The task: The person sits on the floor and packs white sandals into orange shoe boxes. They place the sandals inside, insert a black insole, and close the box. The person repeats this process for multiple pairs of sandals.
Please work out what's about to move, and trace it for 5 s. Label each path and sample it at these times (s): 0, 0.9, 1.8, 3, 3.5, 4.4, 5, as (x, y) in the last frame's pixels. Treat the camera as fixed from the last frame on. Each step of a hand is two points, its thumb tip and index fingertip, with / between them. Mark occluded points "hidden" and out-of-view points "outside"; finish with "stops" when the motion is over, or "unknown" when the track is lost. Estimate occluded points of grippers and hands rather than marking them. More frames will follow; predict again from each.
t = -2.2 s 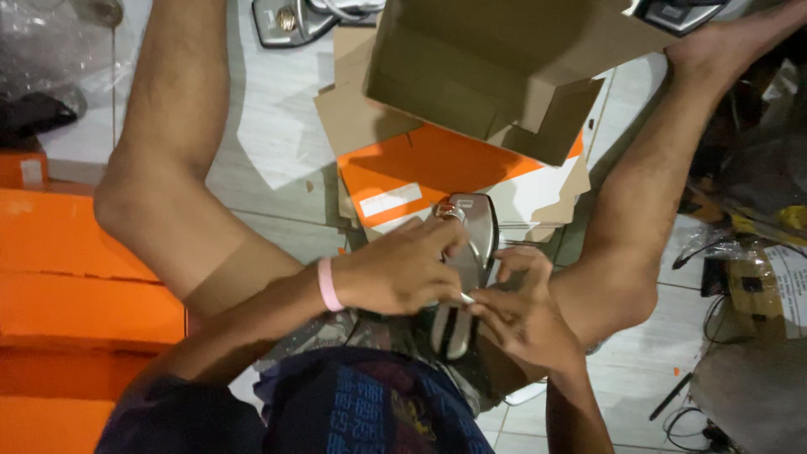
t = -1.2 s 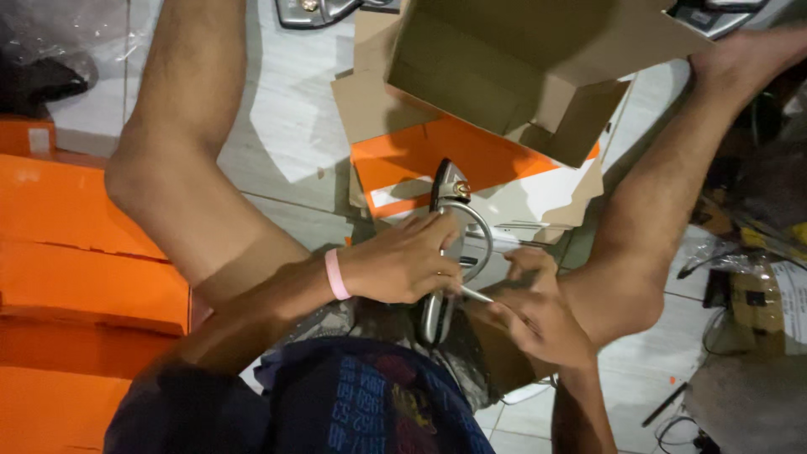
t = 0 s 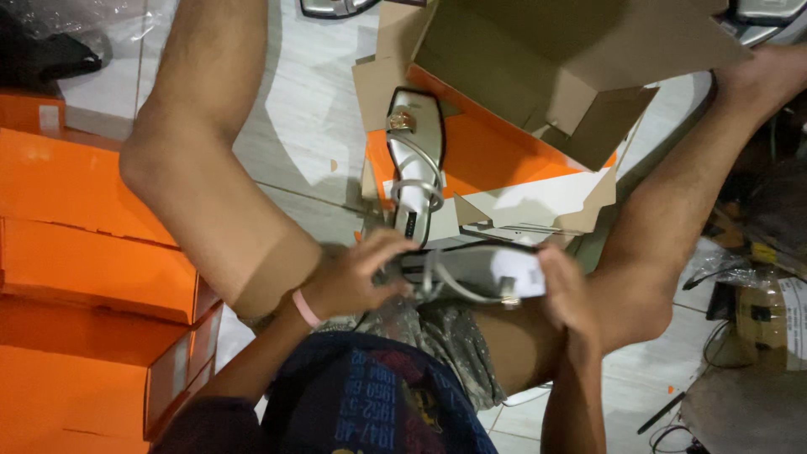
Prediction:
white sandal with silver straps and gold toe ring: (473, 274) (494, 251) (495, 251) (489, 229) (483, 235) stops
left hand: (412, 292)/(417, 246) (474, 247)/(482, 221) (472, 249)/(485, 232) (480, 258)/(485, 249) (488, 246)/(482, 234) (480, 254)/(472, 220) (460, 282)/(472, 257)
right hand: (543, 254)/(532, 264) (538, 251)/(528, 245) (515, 266)/(507, 265) (504, 266)/(502, 258) (509, 261)/(500, 253) (520, 264)/(511, 257) (536, 276)/(529, 270)

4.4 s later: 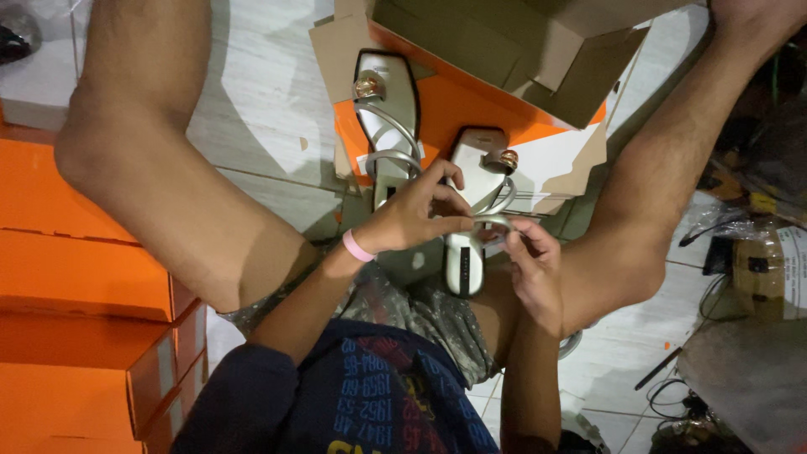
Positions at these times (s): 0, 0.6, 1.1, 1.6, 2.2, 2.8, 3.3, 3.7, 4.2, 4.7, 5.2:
white sandal with silver straps and gold toe ring: (474, 209) (475, 209) (477, 199) (468, 211) (448, 213) (444, 205) (444, 223) (444, 219) (467, 221) (468, 239) (469, 236)
left hand: (467, 227)/(457, 192) (449, 257)/(460, 231) (460, 245)/(462, 237) (450, 256)/(451, 254) (441, 260)/(437, 251) (447, 276)/(441, 263) (440, 266)/(438, 258) (447, 278)/(442, 269) (441, 274)/(446, 247) (435, 262)/(431, 258) (450, 270)/(444, 263)
right hand: (511, 234)/(502, 227) (528, 244)/(521, 239) (492, 262)/(493, 253) (486, 270)/(473, 254) (491, 285)/(493, 289) (465, 284)/(465, 276) (475, 285)/(472, 285) (459, 277)/(460, 277) (465, 264)/(462, 264) (465, 276)/(459, 272) (469, 282)/(465, 269)

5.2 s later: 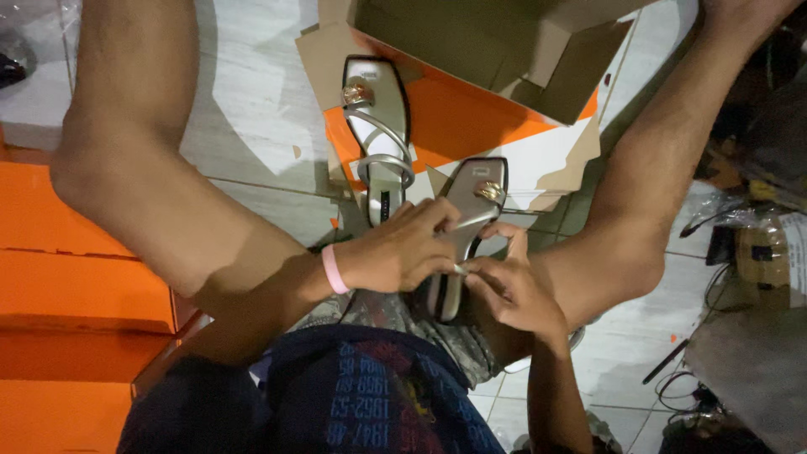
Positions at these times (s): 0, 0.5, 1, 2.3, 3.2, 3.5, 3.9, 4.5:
white sandal with silver straps and gold toe ring: (378, 139) (378, 139) (378, 139) (378, 139) (378, 139) (378, 139) (378, 139) (387, 155)
white sandal with silver straps and gold toe ring: (467, 237) (469, 241) (467, 231) (451, 236) (439, 226) (454, 224) (460, 235) (499, 227)
left hand: (448, 272)/(442, 266) (442, 272)/(436, 265) (449, 278)/(444, 269) (443, 277)/(444, 275) (420, 257)/(419, 254) (459, 282)/(452, 274) (411, 265)/(415, 247) (378, 186)/(375, 169)
right hand: (469, 283)/(464, 270) (478, 285)/(472, 275) (490, 296)/(492, 294) (488, 299)/(483, 290) (457, 274)/(453, 278) (466, 277)/(462, 271) (472, 277)/(465, 275) (499, 271)/(545, 223)

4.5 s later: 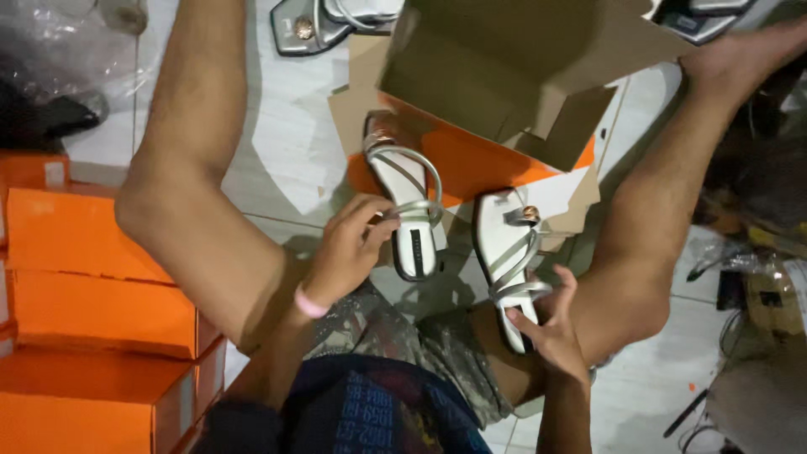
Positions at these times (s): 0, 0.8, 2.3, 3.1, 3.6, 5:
white sandal with silver straps and gold toe ring: (403, 195) (436, 65) (466, 85) (449, 102) (412, 140) (412, 140)
white sandal with silver straps and gold toe ring: (508, 267) (501, 252) (510, 231) (578, 244) (551, 201) (479, 121)
orange shoe box: (494, 82) (494, 82) (494, 82) (449, 92) (431, 125) (431, 125)
left hand: (394, 224)/(392, 208) (471, 116)/(467, 92) (413, 87)/(457, 64) (377, 109)/(412, 105) (436, 227)/(463, 190) (387, 195)/(415, 151)
right hand: (509, 310)/(553, 265) (494, 299)/(538, 255) (495, 275)/(533, 238) (541, 273)/(606, 262) (520, 220)/(575, 214) (617, 203)/(594, 161)

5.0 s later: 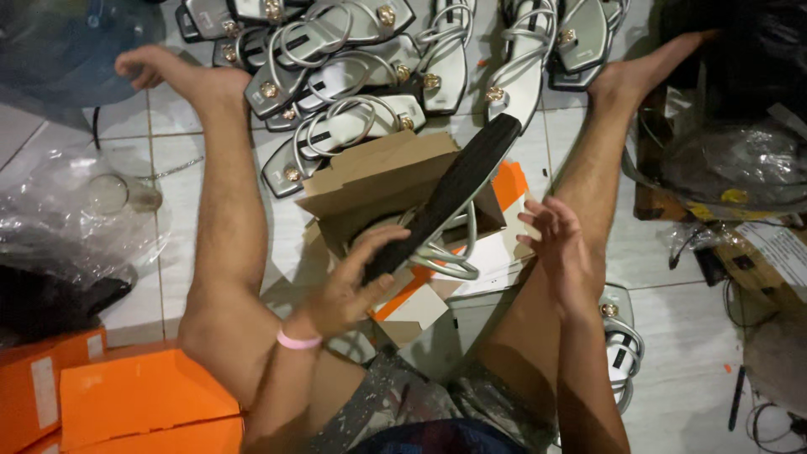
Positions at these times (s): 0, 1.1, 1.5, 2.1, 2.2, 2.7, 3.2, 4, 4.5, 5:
white sandal with silver straps and gold toe ring: (444, 202) (428, 220) (469, 209) (421, 214) (419, 215) (396, 237) stops
orange shoe box: (406, 208) (406, 208) (406, 208) (406, 208) (406, 208) (401, 236) (402, 238) (395, 237) (388, 236) (389, 244)
left hand: (390, 279)/(402, 237) (383, 274)/(394, 232) (404, 276)/(418, 245) (375, 262)/(380, 224) (367, 257)/(376, 220) (339, 288)/(349, 260) (357, 273)/(359, 253) (370, 273)/(353, 245) (409, 297)/(405, 285) (413, 280)/(407, 261)
right hand: (577, 228)/(547, 199) (493, 200)/(504, 161) (552, 196)/(572, 158) (485, 210)/(489, 171) (478, 208)/(480, 170) (499, 237)/(479, 187) (486, 249)/(473, 211) (435, 242)/(427, 218) (360, 193)/(333, 154) (399, 254)/(364, 214)

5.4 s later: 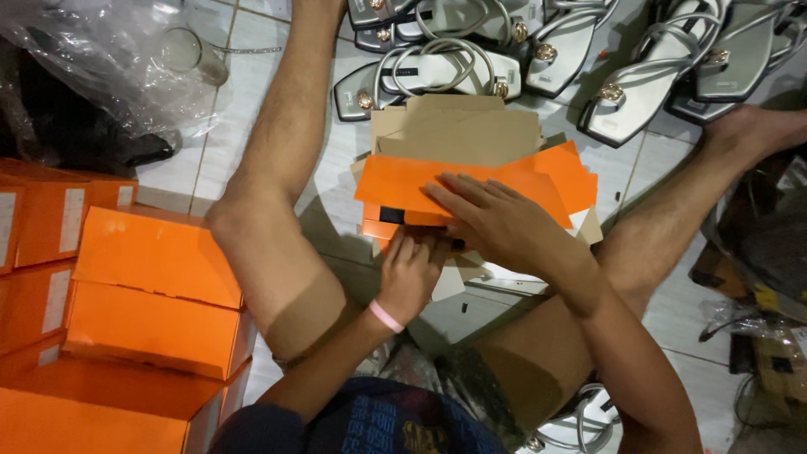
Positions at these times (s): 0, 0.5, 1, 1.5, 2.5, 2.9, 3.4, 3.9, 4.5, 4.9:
orange shoe box: (454, 199) (454, 202) (457, 193) (459, 194) (459, 190) (451, 182) (233, 261) (131, 318) (116, 338) (116, 338)
left hand: (438, 254)/(443, 239) (404, 250)/(408, 238) (404, 233)/(413, 219) (405, 237)/(422, 217) (447, 229)/(452, 221) (466, 226)/(470, 214) (321, 384)/(308, 360) (302, 367)/(293, 339) (363, 263)/(363, 236) (354, 261)/(355, 242)
right hand: (456, 234)/(437, 187) (489, 248)/(461, 219) (500, 248)/(468, 223) (492, 251)/(468, 225) (466, 229)/(468, 218) (457, 219)/(439, 136) (261, 324)/(255, 195) (114, 367)/(98, 280) (335, 324)/(334, 298) (595, 327)/(629, 315)

